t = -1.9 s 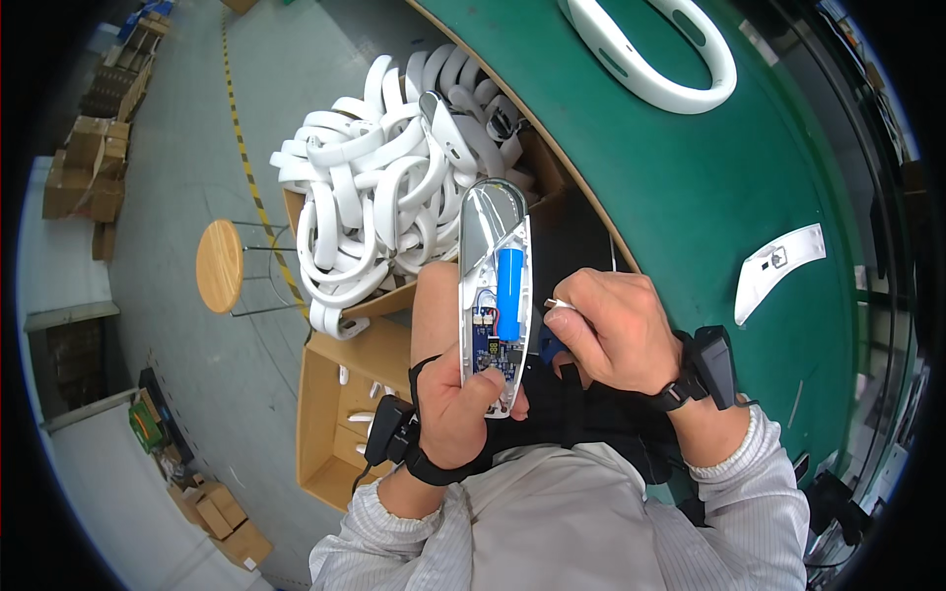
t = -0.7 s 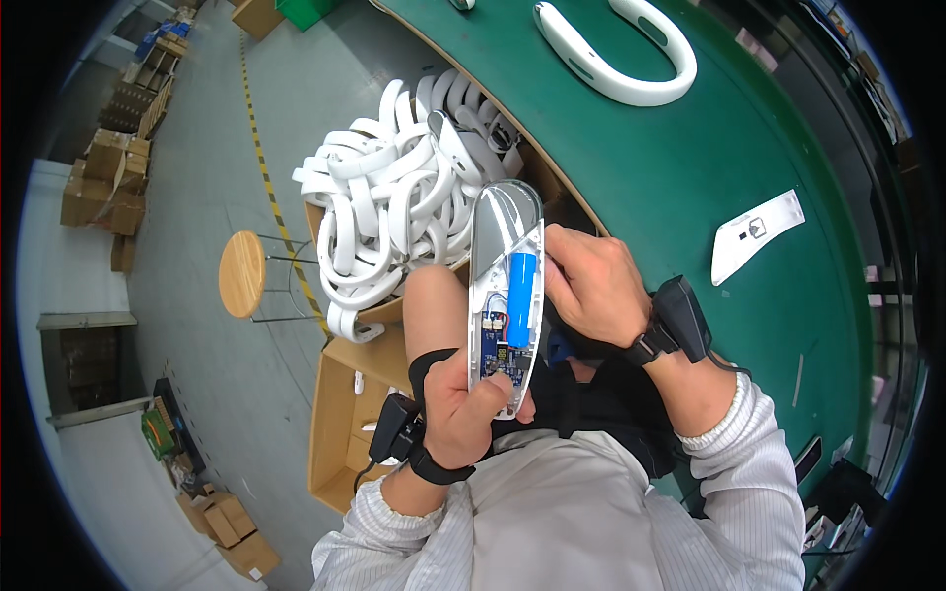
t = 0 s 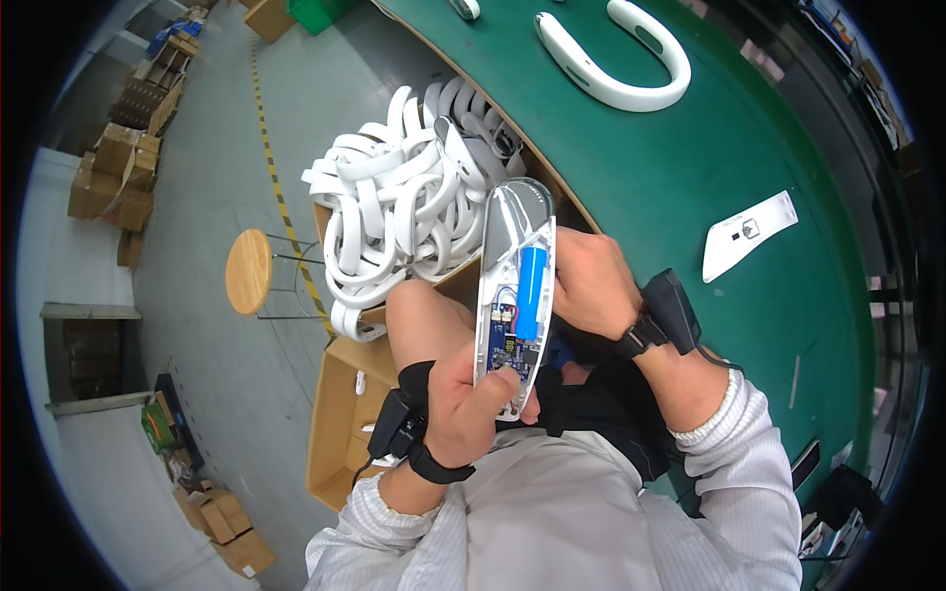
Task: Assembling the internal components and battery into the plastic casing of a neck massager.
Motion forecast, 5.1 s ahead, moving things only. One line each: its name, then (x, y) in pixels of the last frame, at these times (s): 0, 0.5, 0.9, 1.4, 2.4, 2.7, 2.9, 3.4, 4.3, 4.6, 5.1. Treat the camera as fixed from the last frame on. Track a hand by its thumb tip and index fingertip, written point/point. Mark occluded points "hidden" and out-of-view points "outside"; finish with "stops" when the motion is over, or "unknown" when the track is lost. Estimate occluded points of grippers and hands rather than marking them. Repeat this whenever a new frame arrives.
white neck massager with open casing and blue battery: (516, 301) (513, 321) (484, 386) (522, 367) (611, 365) stops
left hand: (507, 370)/(529, 363) (515, 412)/(541, 364) (413, 381)/(512, 298) (439, 334)/(527, 265) (613, 441)/(621, 429) (609, 439)/(619, 425) (608, 439)/(620, 423) (614, 439)/(616, 425) (614, 441)/(612, 420) (613, 443)/(612, 421) (617, 444)/(607, 432)

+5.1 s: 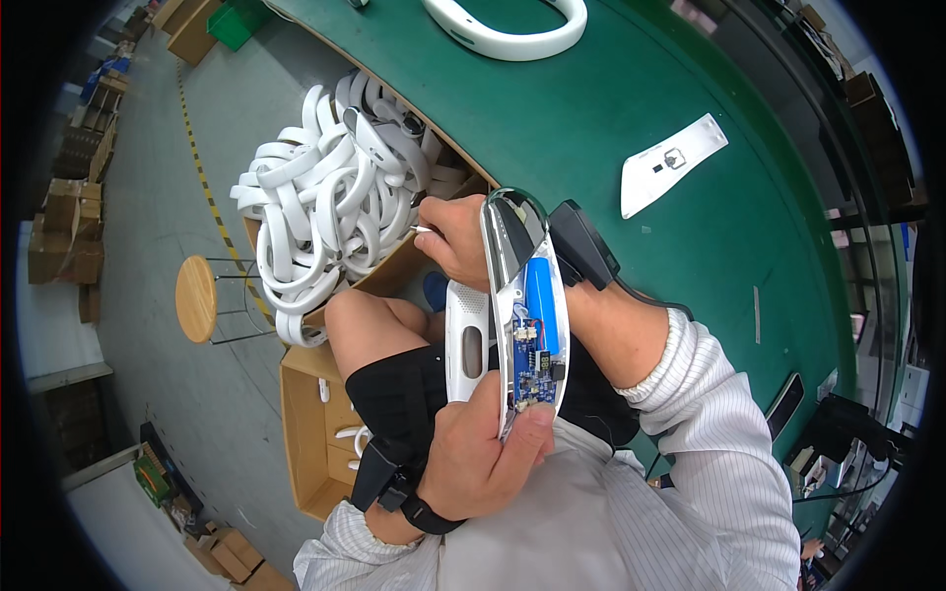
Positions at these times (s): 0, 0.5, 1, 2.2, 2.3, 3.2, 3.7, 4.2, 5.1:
white neck massager with open casing and blue battery: (526, 322) (524, 321) (525, 320) (416, 305) (381, 304) (297, 308) (270, 320) (275, 318) (286, 306)
white charging cable: (423, 229) (422, 229) (423, 230) hidden hidden (275, 216) stops
left hand: (547, 408)/(538, 397) (543, 407)/(536, 397) (533, 404)/(532, 399) (482, 430)/(475, 359) (460, 428)/(445, 347) (453, 386)/(387, 307) (420, 396)/(370, 305) (405, 408)/(372, 307) (463, 391)/(393, 309)
right hand: (426, 238)/(441, 229) (425, 236)/(440, 227) (425, 238)/(440, 227) (422, 235)/(417, 220) (426, 200)/(421, 189) (388, 382)/(378, 374) (382, 389)/(359, 387) (381, 392)/(364, 390) (382, 385)/(366, 378)

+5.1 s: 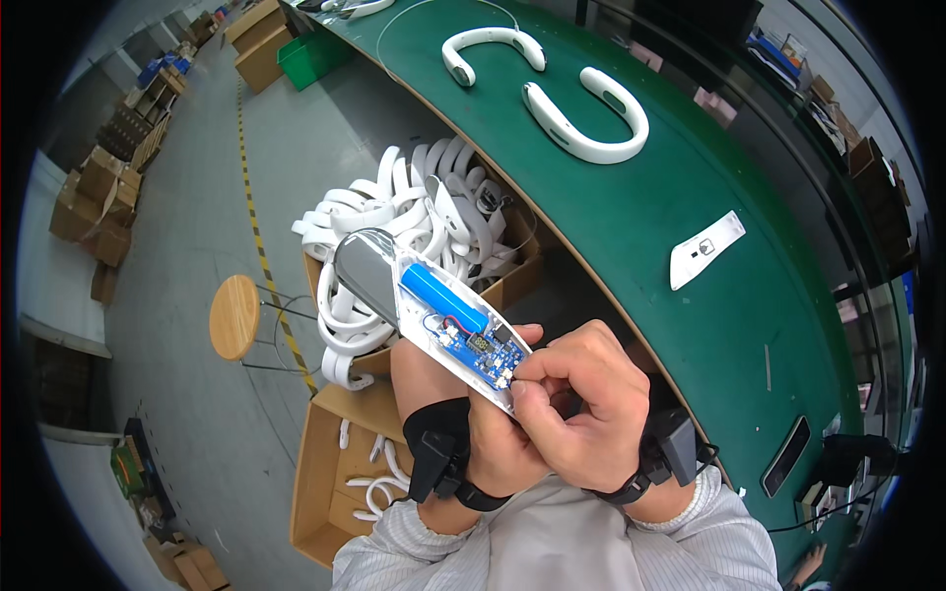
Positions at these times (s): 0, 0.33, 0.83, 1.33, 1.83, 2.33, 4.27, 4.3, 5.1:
white neck massager with open casing and blue battery: (440, 319) (435, 323) (432, 327) (429, 322) (429, 327) (431, 327) (437, 369) (436, 370) (521, 317)
left hand: (571, 402)/(523, 337) (566, 400)/(531, 349) (569, 402)/(522, 336) (561, 390)/(519, 336) (560, 396)/(519, 331) (551, 384)/(509, 326) (538, 421)/(537, 349) (541, 424)/(539, 350) (562, 425)/(562, 373)
right hand: (528, 385)/(530, 373) (528, 388)/(532, 380) (526, 383)/(534, 380) (526, 380)/(533, 374) (523, 379)/(533, 374) (527, 382)/(532, 376) (536, 413)/(546, 407) (535, 414)/(546, 408) (578, 304)/(579, 259)

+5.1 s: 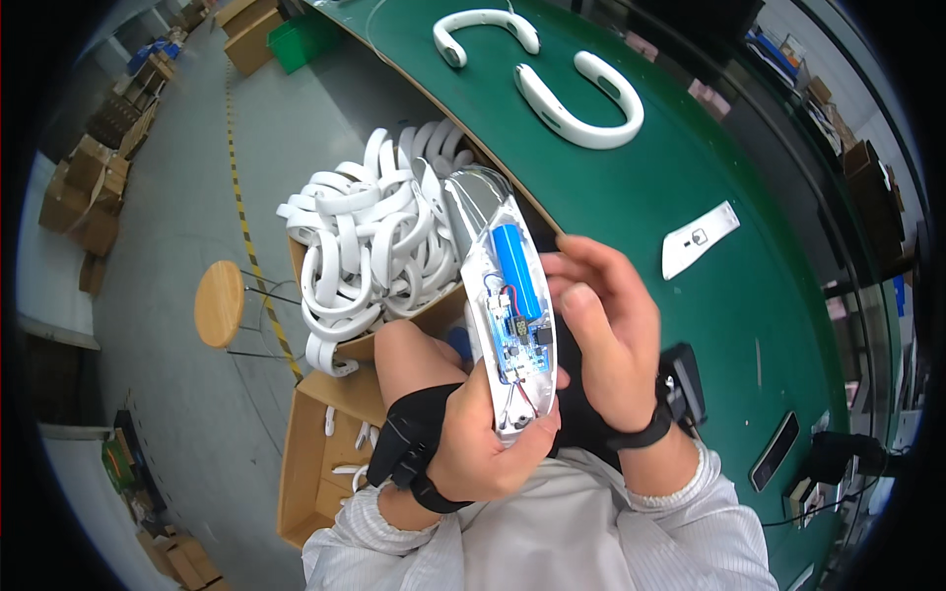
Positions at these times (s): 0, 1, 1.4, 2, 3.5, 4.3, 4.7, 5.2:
white neck massager with open casing and blue battery: (507, 303) (544, 347) (571, 332) (574, 335) (562, 341) (481, 382) (501, 362) (496, 332)
left hand: (549, 416)/(550, 362) (553, 432)/(568, 411) (536, 408)/(536, 389) (536, 411)/(536, 386) (529, 414)/(553, 382) (430, 395)/(510, 404) (456, 350)/(529, 382) (465, 343)/(554, 345)
right hand: (567, 290)/(569, 242) (550, 298)/(515, 296) (574, 303)/(562, 279) (576, 313)/(567, 283) (556, 322)/(563, 293) (485, 360)/(471, 351) (754, 330)/(750, 327) (565, 392)/(569, 375)

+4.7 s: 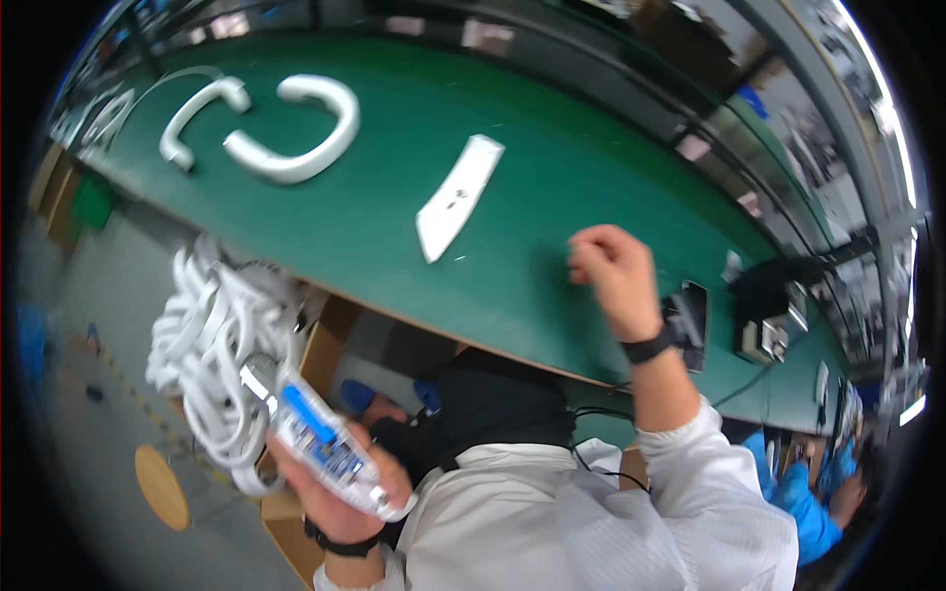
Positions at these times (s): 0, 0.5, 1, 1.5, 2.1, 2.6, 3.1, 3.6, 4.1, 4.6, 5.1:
white neck massager with open casing and blue battery: (319, 440) (286, 426) (273, 424) (271, 433) (272, 446) (286, 425) (280, 423) (291, 423) (303, 416) (298, 423) (323, 431)
left hand: (276, 453)/(358, 441) (267, 452)/(343, 406) (257, 459)/(335, 411) (276, 474)/(325, 404) (315, 488)/(323, 410) (303, 472)/(345, 405) (291, 463)/(298, 401) (300, 462)/(353, 406) (294, 437)/(360, 407) (260, 420)/(331, 418) (269, 403)/(330, 404)
right hand: (581, 246)/(575, 245) (382, 441)/(364, 431) (370, 451)/(357, 443) (369, 454)/(354, 442) (361, 460)/(363, 454) (371, 452)/(385, 447) (369, 458)/(365, 441) (376, 455)/(383, 448) (379, 459)/(388, 457) (374, 472)/(383, 468) (360, 468)/(371, 462)

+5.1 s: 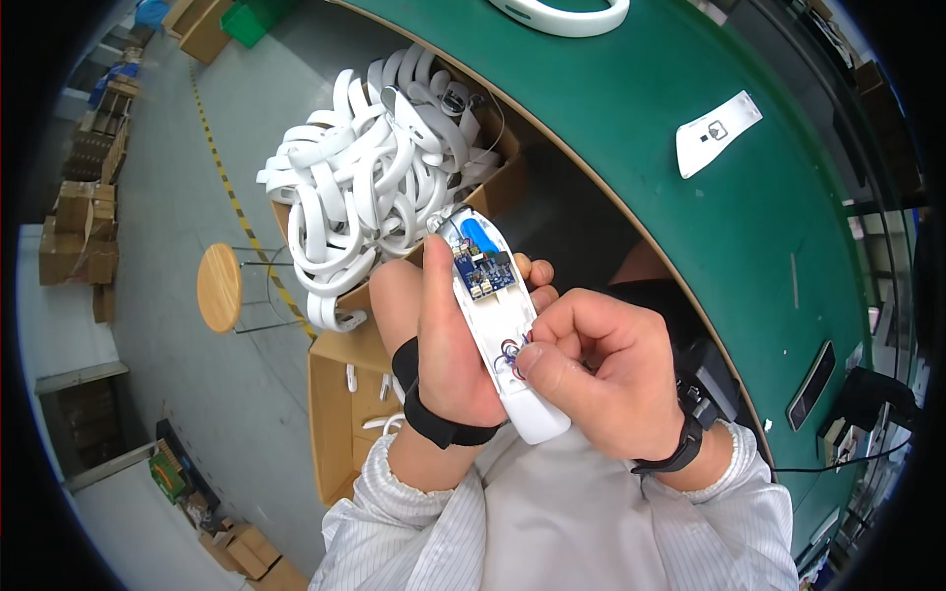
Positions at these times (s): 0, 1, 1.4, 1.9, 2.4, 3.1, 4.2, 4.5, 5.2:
white neck massager with open casing and blue battery: (488, 295) (475, 269) (473, 268) (476, 266) (463, 260) (383, 287) (367, 278) (377, 264) (382, 242)
white charging cable: (498, 137) (498, 137) (498, 137) (498, 137) (498, 137) (490, 141) (431, 210) (426, 197) (437, 179)
left hand: (429, 238)/(519, 268) (504, 318)/(527, 253) (509, 315)/(527, 255) (487, 310)/(520, 250) (501, 322)/(514, 251) (407, 345)/(422, 292) (311, 298)/(401, 260) (318, 275)/(407, 262) (326, 249)/(407, 245)
right hand: (526, 359)/(540, 357) (540, 380)/(553, 376) (539, 375)/(555, 372) (543, 373)/(557, 369) (535, 372)/(546, 361) (497, 169)/(529, 141) (454, 219)/(450, 219) (440, 218)/(440, 213) (433, 219)/(436, 208)

